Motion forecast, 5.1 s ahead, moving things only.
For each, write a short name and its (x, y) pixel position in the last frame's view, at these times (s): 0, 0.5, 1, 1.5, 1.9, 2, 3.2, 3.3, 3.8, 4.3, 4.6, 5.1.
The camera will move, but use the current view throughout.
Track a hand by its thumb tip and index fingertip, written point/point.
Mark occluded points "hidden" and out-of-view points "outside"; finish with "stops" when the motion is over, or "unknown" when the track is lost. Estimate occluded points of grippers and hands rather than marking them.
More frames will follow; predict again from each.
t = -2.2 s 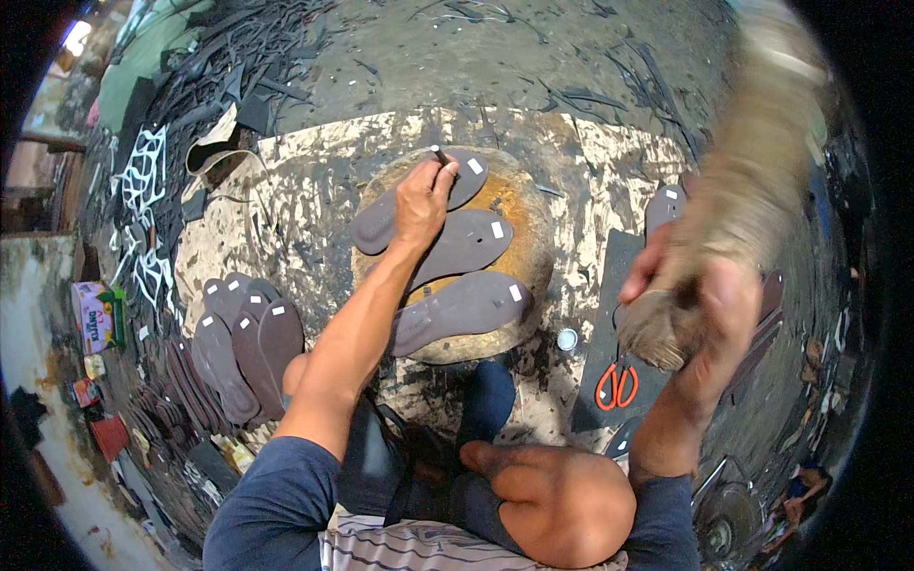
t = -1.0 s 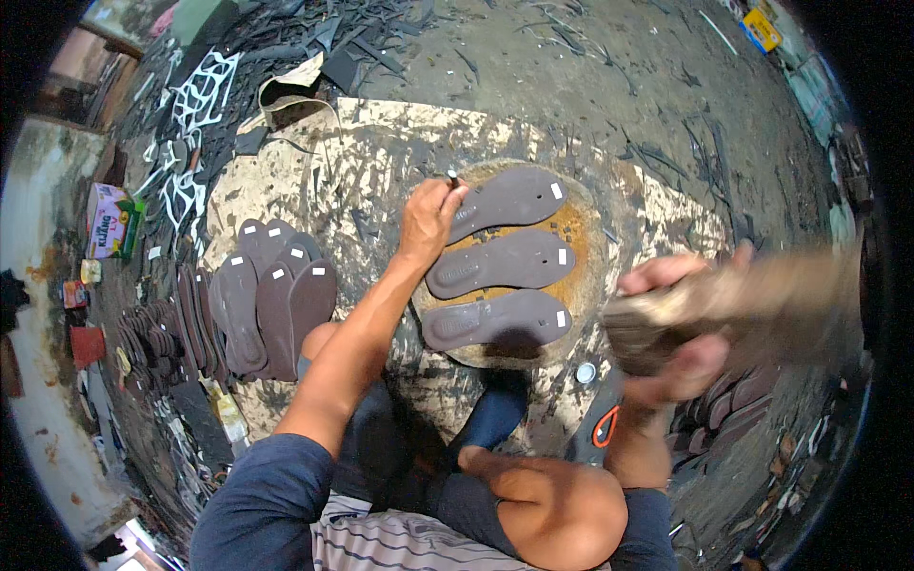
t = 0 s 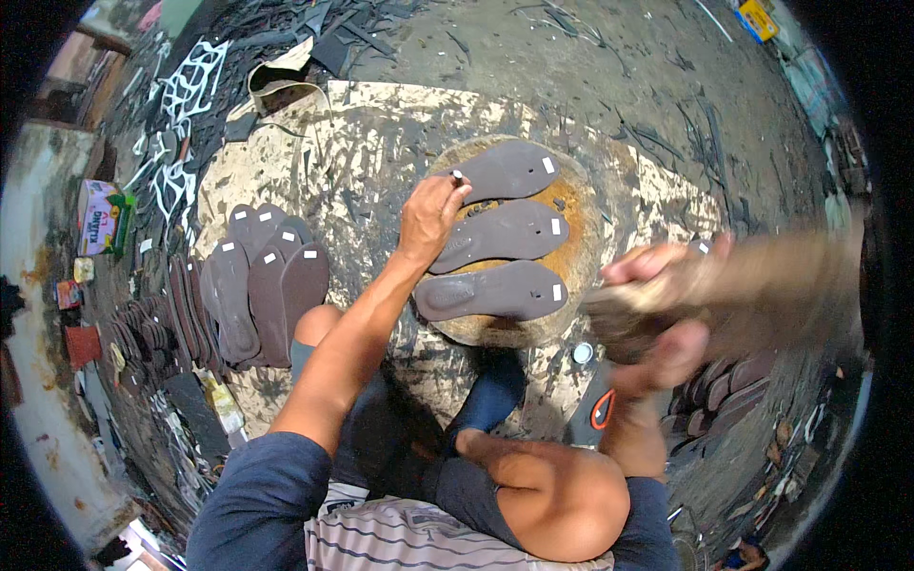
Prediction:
wooden club mallet: (735, 297) (513, 232) (735, 359) (511, 277) (729, 317) (709, 424) (506, 298) (518, 319) (582, 313) (517, 328) (538, 303) (611, 297)
metal hole punch: (458, 178) (432, 198) (452, 211) (444, 226) (452, 233) (472, 238) (449, 257) (447, 258) (454, 292) (462, 286) (486, 309) (529, 348)
brown sandal sole: (497, 234) (497, 234) (497, 234) (497, 234) (497, 234) (497, 234) (497, 234) (497, 234) (497, 234) (497, 234) (497, 234) (525, 227)
brown sandal sole: (490, 293) (490, 293) (490, 293) (490, 293) (490, 293) (490, 293) (490, 293) (490, 293) (490, 293) (490, 293) (490, 293) (505, 209)
left hand: (463, 192)/(460, 184) (442, 198)/(443, 203) (458, 224)/(456, 216) (454, 225)/(454, 229) (463, 238)/(459, 231) (476, 243)/(472, 235) (458, 288)/(455, 277) (458, 260)/(453, 258) (459, 291)/(459, 282) (470, 293)/(466, 286) (504, 374)/(497, 359) (476, 249)/(486, 200)
right hand: (604, 300)/(630, 231) (523, 272)/(516, 263) (672, 377)/(640, 283) (520, 312)/(512, 307) (628, 350)/(630, 301) (580, 362)/(596, 309) (511, 371)/(508, 345) (523, 366)/(518, 349) (580, 384)/(568, 356) (519, 381)/(518, 352) (515, 362)/(535, 333) (574, 342)/(588, 322)

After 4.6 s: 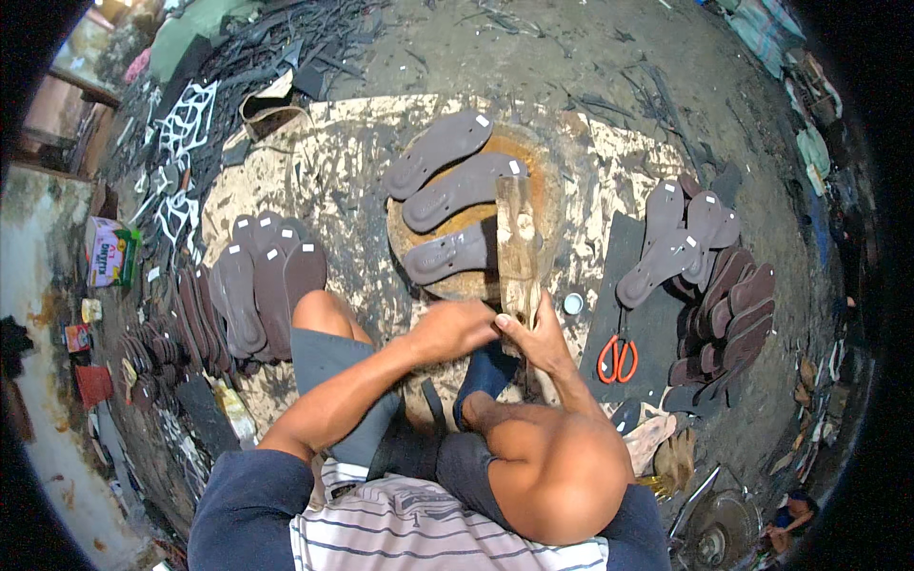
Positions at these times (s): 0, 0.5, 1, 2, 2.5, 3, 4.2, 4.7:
wooden club mallet: (516, 257) (583, 238) (551, 223) (540, 224) (529, 215) (533, 219) (546, 221) (545, 229)
metal hole punch: (467, 257) (517, 282) stops
brown sandal sole: (460, 191) (488, 184) hidden hidden hidden hidden hidden hidden
brown sandal sole: (464, 250) (471, 180) (560, 203) (700, 255) stops
left hand: (495, 326)/(487, 316) (453, 221)/(453, 175) (396, 175)/(464, 169) (560, 204)/(561, 156) (256, 309)/(215, 299) (250, 299)/(222, 299) (309, 195)/(273, 165) (327, 216)/(303, 174)
right hand: (504, 315)/(520, 288) (556, 285)/(568, 267) (530, 270)/(540, 255) (515, 266)/(532, 251) (506, 259)/(530, 242) (513, 263)/(531, 252) (535, 265)/(543, 249) (533, 267)/(538, 257)

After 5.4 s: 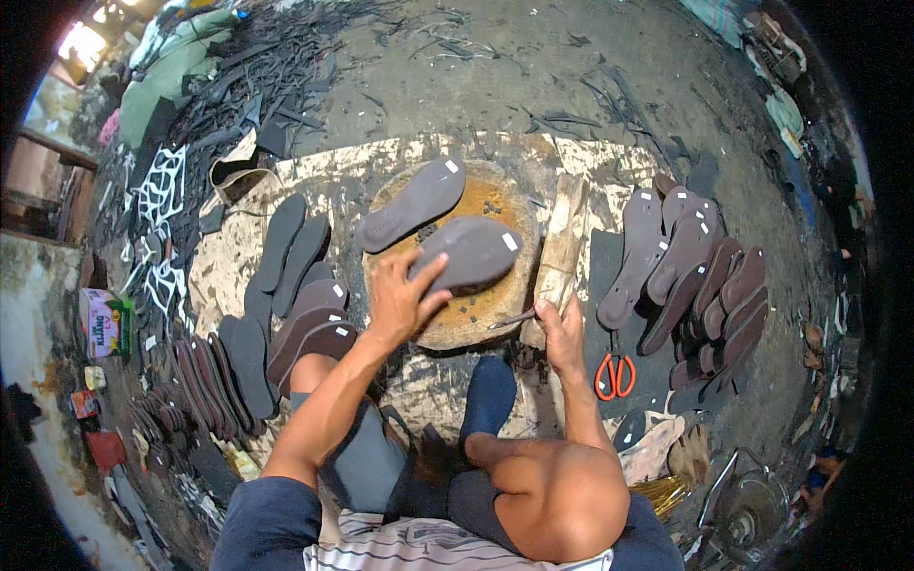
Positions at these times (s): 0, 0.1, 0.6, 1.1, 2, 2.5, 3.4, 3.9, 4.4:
wooden club mallet: (560, 257) (558, 258) (560, 275) (560, 297) (528, 329) (550, 304) (512, 275) (526, 220) (478, 190)
metal hole punch: (514, 320) (514, 320) (470, 284) (485, 277) (478, 287) (460, 224) (417, 207) (421, 163) (433, 169)
brown sandal sole: (454, 260) (436, 260) stops
brown sandal sole: (454, 253) (462, 306) (454, 312) stops
left hand: (447, 298)/(445, 258) (453, 338)/(456, 301) (478, 291)/(475, 284) (491, 282)/(484, 279) (487, 288)/(483, 282) (466, 228)/(464, 228) (416, 203)/(421, 206) (429, 169)/(428, 172) (437, 198)/(435, 185)
right hand: (544, 304)/(548, 286) (543, 306)/(549, 285) (549, 312)/(548, 300) (551, 333)/(549, 322) (533, 364)/(529, 347) (552, 337)/(543, 332) (519, 307)/(518, 296) (539, 261)/(525, 253) (491, 238)/(486, 226)

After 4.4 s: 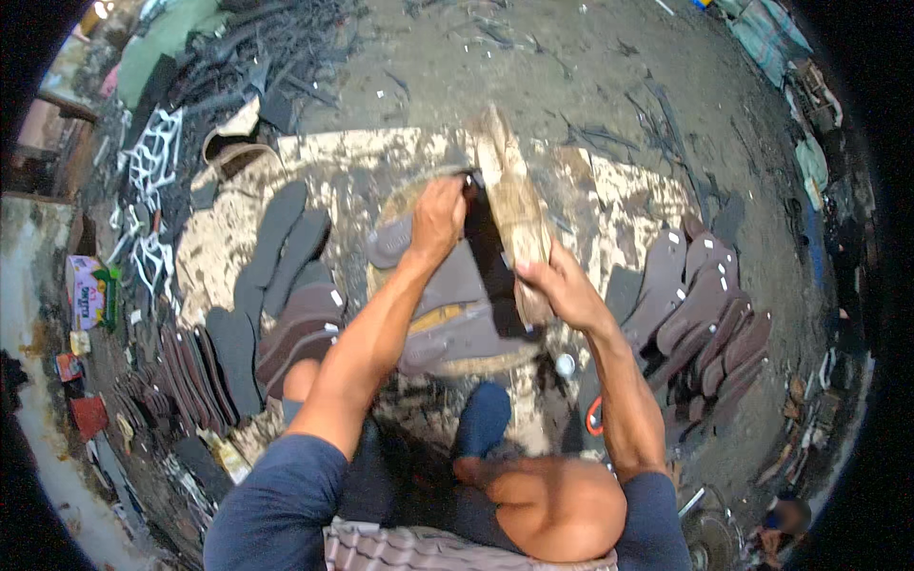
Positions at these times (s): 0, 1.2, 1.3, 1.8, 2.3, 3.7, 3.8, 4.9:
wooden club mallet: (514, 214) (474, 254) (472, 255) (673, 253) (479, 270) (649, 295) (673, 344) (469, 357)
metal hole punch: (467, 181) (361, 203) (381, 209) (407, 229) (363, 219) (403, 291) (402, 293) hidden
left hand: (463, 208)/(463, 193) (379, 198)/(387, 202) (386, 205)/(394, 208) (417, 238)/(413, 232) (371, 213)/(379, 220) (417, 299)/(412, 289) (421, 300)/(416, 290) (438, 329)/(434, 317)
right hand: (520, 274)/(515, 254) (485, 288)/(482, 274) (480, 291)/(478, 282) (626, 314)/(611, 258) (489, 307)/(486, 298) (552, 385)/(542, 333) (559, 402)/(557, 340) (499, 406)/(511, 370)

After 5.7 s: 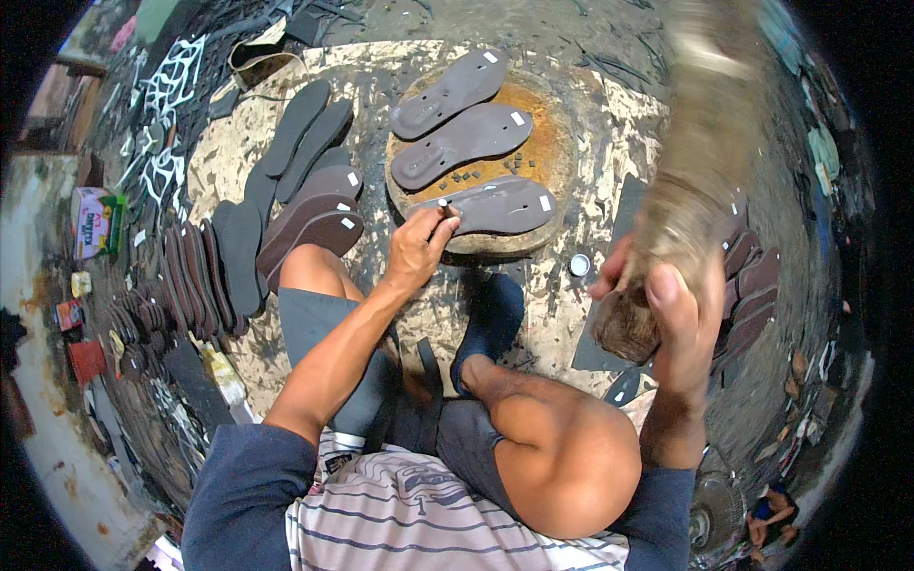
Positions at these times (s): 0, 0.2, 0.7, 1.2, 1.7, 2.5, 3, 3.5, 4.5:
wooden club mallet: (693, 171) (503, 254) (531, 208) (608, 210) (577, 206) (575, 211) (585, 200) (588, 190) (613, 208)
metal hole punch: (447, 208) (461, 215) (497, 232) (533, 250) stops
brown sandal sole: (486, 208) (486, 208) (486, 208) (507, 220) (476, 93) (746, 243) stops
brown sandal sole: hidden hidden hidden hidden hidden hidden hidden (321, 243) (499, 110)
left hand: (451, 223)/(447, 215) (463, 238)/(465, 225) (500, 287)/(498, 270) (467, 241)/(482, 194) (434, 145)/(443, 93) (324, 145)/(289, 124) (320, 146)/(308, 131) (319, 246)/(305, 211) (473, 129)/(478, 87)
right hand: (646, 269)/(630, 217) (523, 318)/(536, 279) (514, 279)/(534, 250) (573, 252)/(588, 236) (549, 249)/(559, 235) (561, 253)/(568, 237) (565, 243)/(572, 229) (565, 232)/(574, 216) (582, 245)/(590, 229)

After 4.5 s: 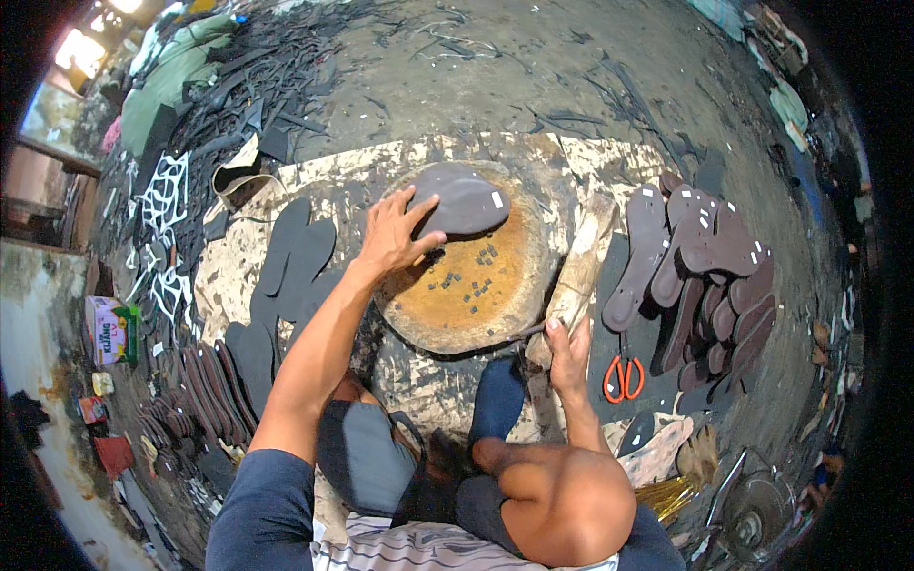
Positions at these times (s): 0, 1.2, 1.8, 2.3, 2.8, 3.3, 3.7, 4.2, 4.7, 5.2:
wooden club mallet: (577, 274) (572, 290) (600, 268) (538, 323) (595, 239) (519, 270) (534, 243) (484, 206) (503, 214) (629, 226)
metal hole punch: (528, 331) (488, 270) (496, 277) (488, 282) (462, 216) (458, 218) (440, 173) (404, 183) (369, 195) (385, 195)
brown sandal sole: (451, 210) (466, 307) stops
left hand: (432, 232)/(428, 190) (499, 280)/(494, 277) (505, 292)/(497, 286) (492, 281)/(491, 280) (472, 224)/(466, 224) (458, 214)/(457, 216) (447, 175)/(444, 178) (455, 198)/(455, 188) (375, 192)/(381, 196) (394, 205)/(391, 202)
right hand: (553, 319)/(560, 299) (560, 329)/(566, 312) (599, 326)/(598, 302) (547, 355)/(544, 335) (604, 304)/(590, 281) (530, 306)/(527, 294) (546, 273)/(534, 268) (515, 250)/(529, 227) (510, 237)/(505, 241) (484, 238)/(488, 208)

